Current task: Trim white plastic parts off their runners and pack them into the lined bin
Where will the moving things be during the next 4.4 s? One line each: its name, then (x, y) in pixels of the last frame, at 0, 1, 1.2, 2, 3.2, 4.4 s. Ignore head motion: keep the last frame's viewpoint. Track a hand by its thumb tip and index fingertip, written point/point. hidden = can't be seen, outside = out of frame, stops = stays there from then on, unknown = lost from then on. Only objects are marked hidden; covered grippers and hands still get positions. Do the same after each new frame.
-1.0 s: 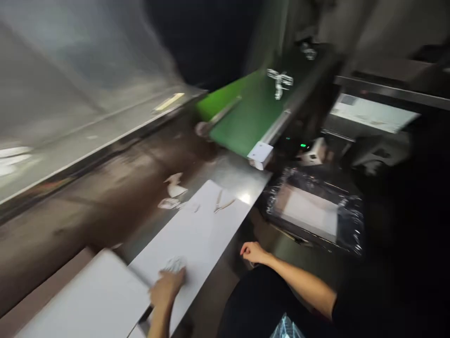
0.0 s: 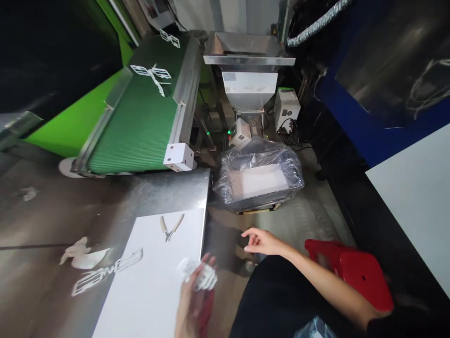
stack of white plastic parts: (198, 274) (261, 172) (257, 170) (258, 171) (259, 177) hidden
left hand: (206, 261)/(209, 257) (262, 169)/(260, 171) (257, 168)/(255, 168) (259, 169)/(258, 171) (262, 171)/(261, 175) unknown
right hand: (245, 251)/(243, 237) (268, 169)/(269, 169) (273, 174)/(275, 174) (276, 173)/(277, 174) (269, 176)/(270, 175) (277, 180)/(278, 178)

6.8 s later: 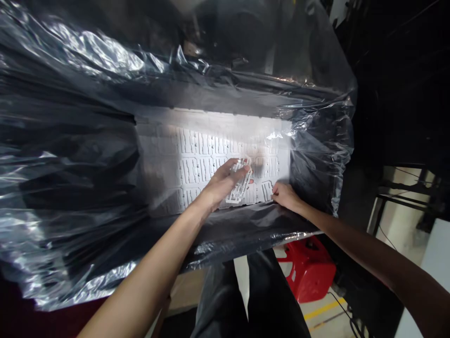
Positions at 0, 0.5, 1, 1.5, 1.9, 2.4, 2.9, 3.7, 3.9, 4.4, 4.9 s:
white plastic part: hidden hidden (268, 182) (280, 189) (278, 186) (278, 187) (278, 189) hidden hidden hidden hidden
white plastic part: hidden hidden hidden hidden hidden hidden hidden (259, 186) (270, 165) (282, 156) (282, 153)
right hand: (269, 195)/(272, 194) (260, 191)/(262, 178) (275, 180)/(275, 175) (284, 190)/(285, 190) (275, 188)/(279, 178) (279, 184)/(281, 180) (276, 186)/(278, 182) (266, 182)/(268, 178) (277, 173)/(281, 177) (288, 144)/(286, 144) (287, 139)/(285, 140)

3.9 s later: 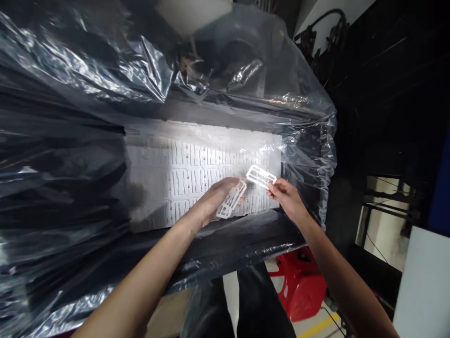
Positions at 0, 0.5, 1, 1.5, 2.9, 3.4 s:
white plastic part: (261, 177) (273, 168) (272, 164) hidden hidden hidden
left hand: (244, 180)/(243, 184) (239, 178)/(241, 178) (235, 178)/(242, 180) (245, 182)/(245, 184) (242, 182)/(245, 194) (240, 181)/(246, 195)
right hand: (268, 185)/(271, 188) (278, 156)/(277, 156) (278, 152)/(276, 153) (248, 186)/(249, 176) (245, 203)/(245, 188) (239, 210)/(236, 200)

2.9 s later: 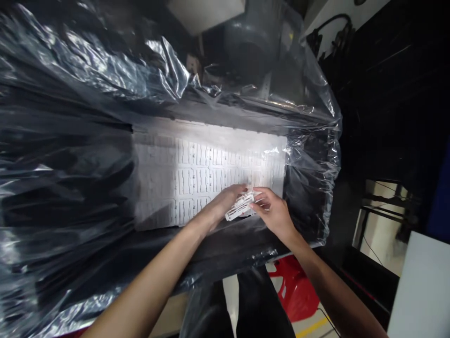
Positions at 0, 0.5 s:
right hand: (250, 204)/(251, 189) (245, 211)/(242, 201)

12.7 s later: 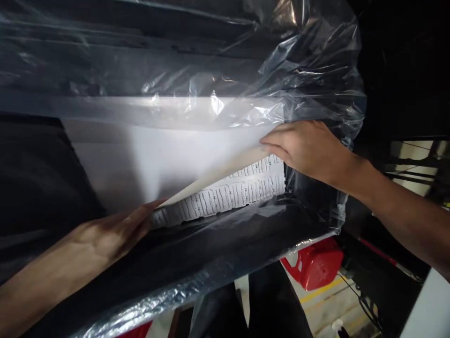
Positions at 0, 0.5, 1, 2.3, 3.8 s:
large white paper sheet: (179, 155) (187, 151) (196, 151) (211, 156) (103, 289)
right hand: (270, 143)/(266, 145) (274, 118)/(264, 123) (283, 175)/(273, 175) (257, 180)/(251, 157) (223, 305)/(190, 299)

